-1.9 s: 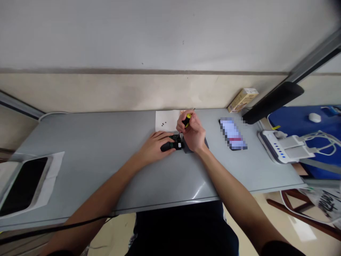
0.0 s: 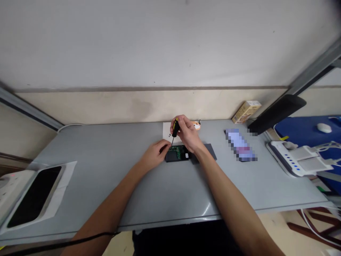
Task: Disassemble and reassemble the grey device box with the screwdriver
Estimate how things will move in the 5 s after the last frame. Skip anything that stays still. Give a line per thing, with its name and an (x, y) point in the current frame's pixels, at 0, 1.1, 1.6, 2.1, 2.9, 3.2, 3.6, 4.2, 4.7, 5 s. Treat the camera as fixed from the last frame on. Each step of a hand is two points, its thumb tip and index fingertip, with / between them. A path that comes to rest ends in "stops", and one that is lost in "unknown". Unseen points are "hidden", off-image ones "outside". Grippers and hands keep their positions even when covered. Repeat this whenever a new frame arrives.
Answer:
black and yellow screwdriver: (175, 131) (180, 132) (178, 133) (177, 135) (178, 130) (182, 130) (181, 131) stops
left hand: (171, 146)/(172, 149) (170, 146)/(172, 148) (171, 138)/(170, 139) unknown
right hand: (181, 117)/(176, 122) (185, 120)/(182, 124) (184, 122)/(173, 129) (179, 123)/(177, 126) (186, 119)/(181, 123) (192, 118)/(185, 127) (194, 118)/(183, 129) stops

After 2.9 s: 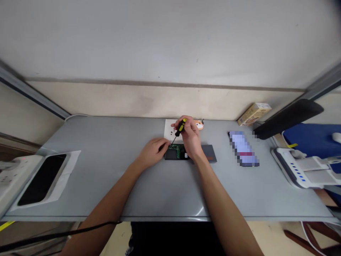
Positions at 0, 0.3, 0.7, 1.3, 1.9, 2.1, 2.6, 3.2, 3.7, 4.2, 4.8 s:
black and yellow screwdriver: (179, 130) (182, 131) (182, 132) stops
right hand: (188, 120)/(182, 123) (194, 119)/(186, 127) (196, 119)/(183, 129) (194, 119)/(185, 129) (196, 119)/(186, 129) (194, 120)/(184, 130) (195, 119)/(185, 129) (194, 120)/(183, 130) (196, 120)/(184, 130) (197, 120)/(186, 130) (199, 120)/(185, 130)

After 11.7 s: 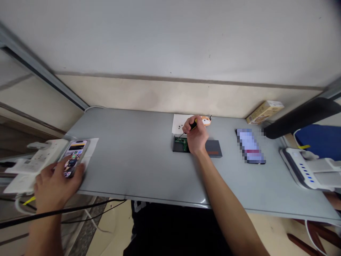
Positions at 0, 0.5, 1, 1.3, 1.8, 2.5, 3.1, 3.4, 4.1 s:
black and yellow screwdriver: (192, 127) (191, 128) (190, 128) (189, 129) stops
left hand: (83, 165)/(68, 157) (134, 157)/(133, 147) (175, 142)/(177, 138) stops
right hand: (199, 116)/(194, 126) (197, 117)/(193, 126) (197, 116)/(192, 126) (195, 116)/(191, 127) (195, 117)/(189, 127) stops

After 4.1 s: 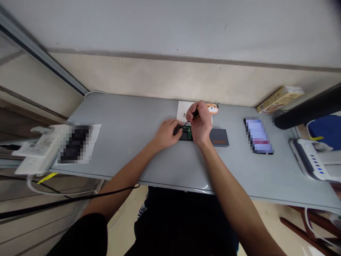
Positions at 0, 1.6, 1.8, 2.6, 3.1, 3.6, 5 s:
black and yellow screwdriver: (194, 115) (199, 113) (199, 113) (200, 112) (203, 111) (237, 108) (215, 110)
left hand: (181, 130)/(183, 127) (87, 145)/(68, 137) (88, 150)/(68, 148) (94, 136)/(67, 132) (179, 126)/(178, 121) (193, 113)/(193, 115) (184, 119)/(186, 121)
right hand: (202, 103)/(195, 114) (207, 100)/(200, 112) (208, 99)/(201, 111) (208, 100)/(201, 111) (211, 101)/(205, 110) (259, 98)/(250, 104) (228, 98)/(222, 105)

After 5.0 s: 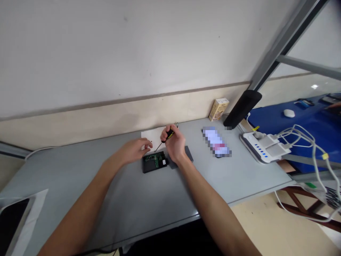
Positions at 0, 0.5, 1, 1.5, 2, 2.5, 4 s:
black and yellow screwdriver: (167, 137) (165, 138) (193, 128) (191, 159) (189, 167) (191, 173) (196, 171)
green circuit board: (157, 160) (157, 160) (157, 160) (159, 160) (158, 155) (165, 186) (163, 183)
left hand: (149, 150)/(152, 151) (154, 151)/(155, 151) (164, 141)/(164, 142) (164, 167)/(166, 151) (165, 162)/(164, 143) (170, 190)/(172, 174) (147, 163)/(150, 160)
right hand: (173, 125)/(172, 132) (172, 126)/(170, 133) (202, 119)/(199, 125) (185, 155)/(183, 156) (182, 165)/(181, 162) (185, 171)/(181, 163) (186, 174)/(178, 162)

